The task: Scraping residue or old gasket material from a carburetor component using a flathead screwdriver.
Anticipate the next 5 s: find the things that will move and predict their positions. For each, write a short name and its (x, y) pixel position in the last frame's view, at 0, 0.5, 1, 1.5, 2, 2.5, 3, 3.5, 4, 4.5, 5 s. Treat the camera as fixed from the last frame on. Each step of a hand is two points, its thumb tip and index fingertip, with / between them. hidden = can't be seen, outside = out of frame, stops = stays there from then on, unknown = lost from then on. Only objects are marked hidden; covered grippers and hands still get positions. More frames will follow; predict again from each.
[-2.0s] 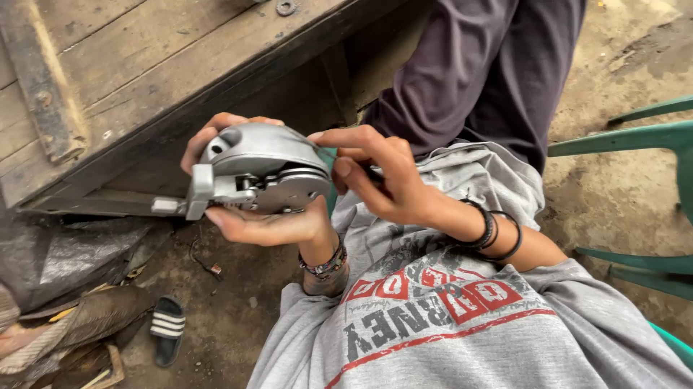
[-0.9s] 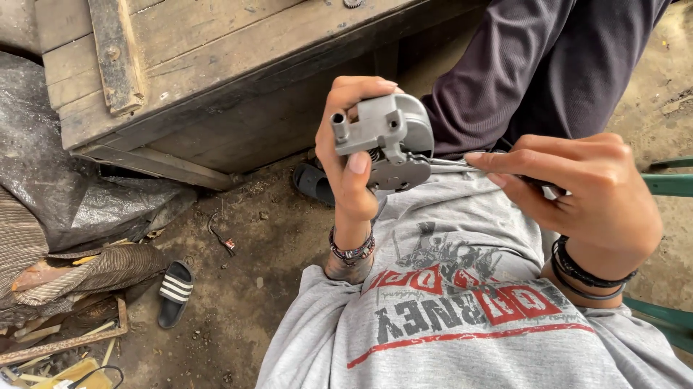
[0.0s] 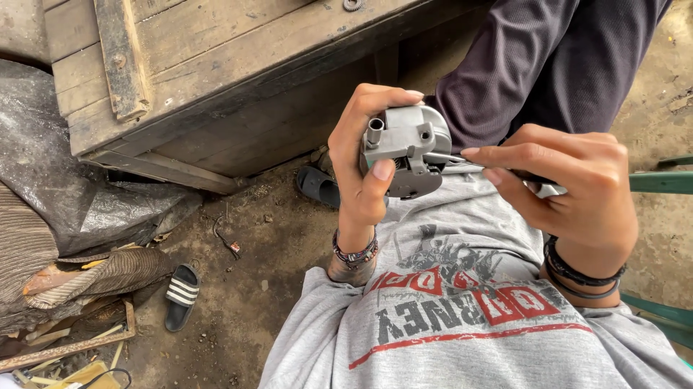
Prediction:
silver metal carburetor component: (409, 149) (429, 157) (439, 154) (434, 157) (418, 148) (437, 142) (439, 151) (430, 151) stops
flathead screwdriver with blue and clear handle: (509, 171) (551, 166) (552, 156) (554, 168) (570, 162) (591, 175) (603, 190) (559, 219) (543, 221) (609, 178) (606, 200)
left hand: (385, 159)/(413, 107) (420, 178)/(429, 121) (432, 172)/(438, 122) (429, 174)/(429, 114) (395, 151)/(407, 92) (405, 124)/(456, 86) (431, 142)/(455, 58) (435, 149)/(447, 74) (435, 153)/(432, 79) (444, 158)/(445, 84) (443, 157)/(444, 82)
right hand: (488, 156)/(474, 157) (531, 157)/(517, 153) (532, 144)/(523, 153) (529, 167)/(527, 168) (586, 152)/(586, 152) (563, 214)/(547, 165) (610, 199)/(519, 181) (502, 195)/(496, 190) (477, 186)/(486, 182) (538, 176)/(515, 166) (536, 188)/(498, 172)

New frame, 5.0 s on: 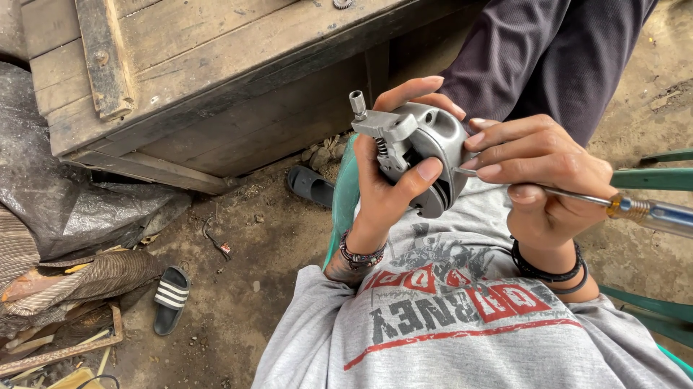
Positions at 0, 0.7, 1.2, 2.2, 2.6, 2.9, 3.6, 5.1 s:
silver metal carburetor component: (419, 155) (419, 156) (413, 153) (386, 138) (362, 133) (375, 138) (355, 124) (438, 173)
flathead screwdriver with blue and clear handle: (596, 201) (599, 211) (592, 215) (554, 224) (516, 225) (547, 233) (502, 218) (613, 236)
small silver wrench: hidden hidden hidden hidden hidden (454, 170) (432, 156) (494, 160)
left hand: (436, 159)/(436, 83) (440, 161)/(437, 88) (428, 151)/(422, 85) (368, 124)/(371, 90) (336, 123)/(344, 87) (352, 130)/(358, 90) (317, 123)/(328, 83) (454, 185)/(461, 127)
right hand: (528, 189)/(489, 173) (518, 195)/(483, 179) (506, 191)/(475, 176) (473, 196)/(445, 183) (437, 204)/(414, 196) (463, 205)/(435, 197) (428, 183)/(406, 188) (535, 213)/(511, 191)

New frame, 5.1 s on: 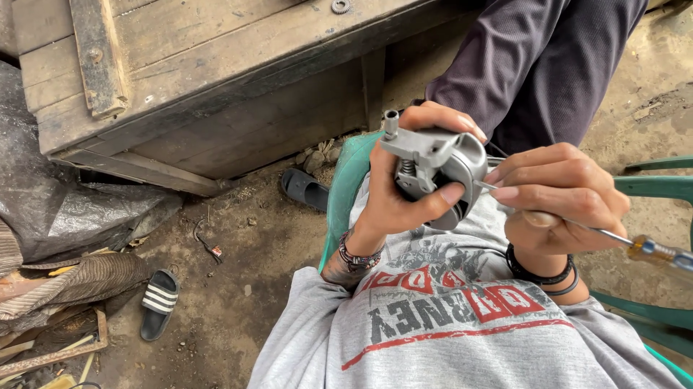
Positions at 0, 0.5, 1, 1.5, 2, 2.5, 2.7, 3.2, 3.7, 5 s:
silver metal carburetor component: (442, 173) (454, 178) (455, 180) (412, 157) (393, 145) (415, 157) (427, 158) (409, 154) (401, 146) (404, 149)
flathead screwdriver with blue and clear handle: (612, 236) (623, 236) (626, 231) (586, 238) (569, 233) (584, 224) (587, 218) (580, 221) (581, 224) (582, 226)
left hand: (458, 184)/(465, 129) (484, 196)/(486, 145) (489, 201)/(486, 148) (423, 155)/(419, 109) (394, 139)/(390, 95) (424, 147)/(420, 104) (443, 153)/(441, 111) (421, 142)/(413, 101) (406, 139)/(403, 92) (407, 140)/(409, 107)
right hand: (536, 213)/(512, 193) (550, 217)/(524, 190) (553, 212)/(521, 187) (494, 197)/(471, 194) (479, 196)/(453, 194) (510, 209)/(481, 186) (522, 204)/(494, 176) (501, 203)/(473, 183) (476, 209)/(456, 186) (482, 215)/(457, 183)

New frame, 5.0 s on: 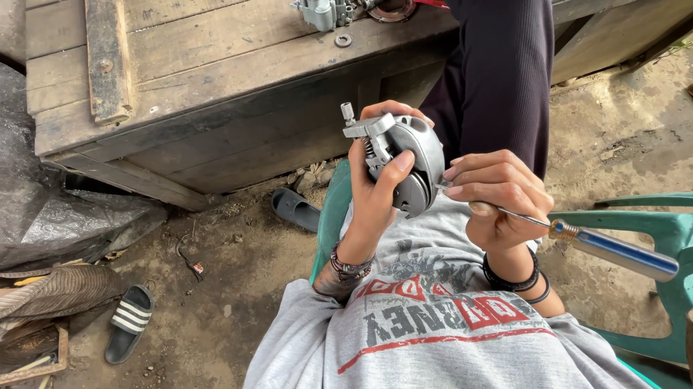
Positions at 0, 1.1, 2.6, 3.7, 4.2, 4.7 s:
silver metal carburetor component: (401, 160) (404, 161) (410, 154) (403, 150) (402, 150) (417, 154)
flathead screwdriver with blue and clear handle: (554, 228) (551, 231) (553, 224) (553, 221) (550, 223) (566, 219)
left hand: (404, 151)/(406, 123) (410, 154)/(412, 117) (416, 150)/(414, 113) (409, 147)/(406, 110) (407, 145)/(402, 111) (427, 150)/(420, 116)
right hand: (470, 216)/(447, 191) (472, 212)/(448, 190) (483, 201)/(455, 189) (477, 192)/(447, 188) (474, 195)/(445, 189) (492, 197)/(458, 185)

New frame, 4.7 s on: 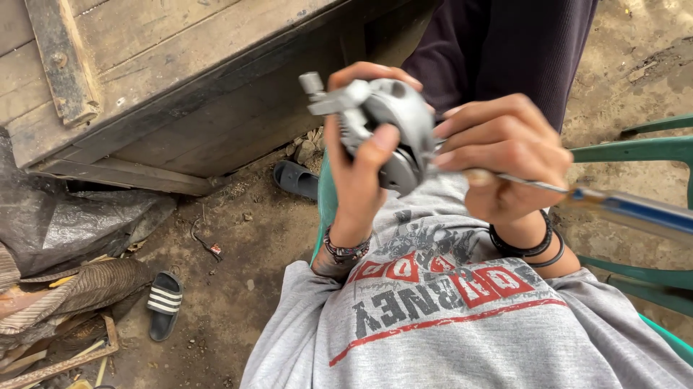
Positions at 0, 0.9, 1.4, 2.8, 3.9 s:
silver metal carburetor component: (384, 130) (420, 143) (404, 137) (403, 139) (425, 151)
flathead screwdriver with blue and clear handle: (570, 193) (607, 173) (595, 185) (594, 173) (627, 177)
left hand: (392, 126)/(385, 79) (438, 136)/(435, 95) (421, 132)/(414, 86) (416, 134)/(411, 89) (442, 149)/(438, 96)
right hand: (475, 176)/(440, 158) (519, 150)/(477, 139) (498, 166)/(462, 151) (506, 156)/(459, 155) (542, 160)/(488, 157)

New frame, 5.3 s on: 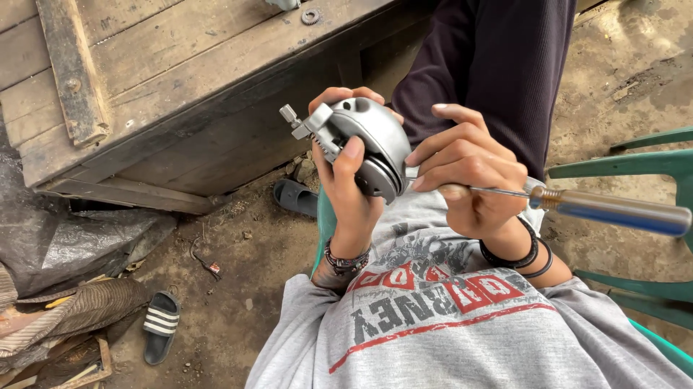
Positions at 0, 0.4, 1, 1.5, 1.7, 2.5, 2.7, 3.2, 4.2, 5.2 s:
silver metal carburetor component: (363, 145) (395, 154) (401, 154) (415, 162) (360, 143) (407, 159) (394, 157) (412, 161) (408, 158) (372, 147)
flathead screwdriver with blue and clear handle: (544, 198) (577, 183) (577, 174) (593, 171) (539, 189) (590, 175) (577, 182) (594, 173) (586, 168) (553, 182)
left hand: (358, 141)/(352, 102) (406, 149)/(401, 108) (415, 148)/(414, 111) (434, 155)/(428, 115) (360, 137)/(351, 97) (423, 153)/(418, 115) (409, 153)/(406, 113) (429, 155)/(425, 116) (425, 149)/(421, 113) (381, 138)/(372, 99)
right hand: (450, 189)/(417, 186) (488, 173)/(452, 170) (496, 161)/(456, 160) (512, 156)/(472, 158) (447, 182)/(413, 184) (504, 166)/(463, 164) (489, 174)/(452, 173) (509, 162)/(470, 160) (500, 162)/(464, 160) (459, 180)/(430, 182)

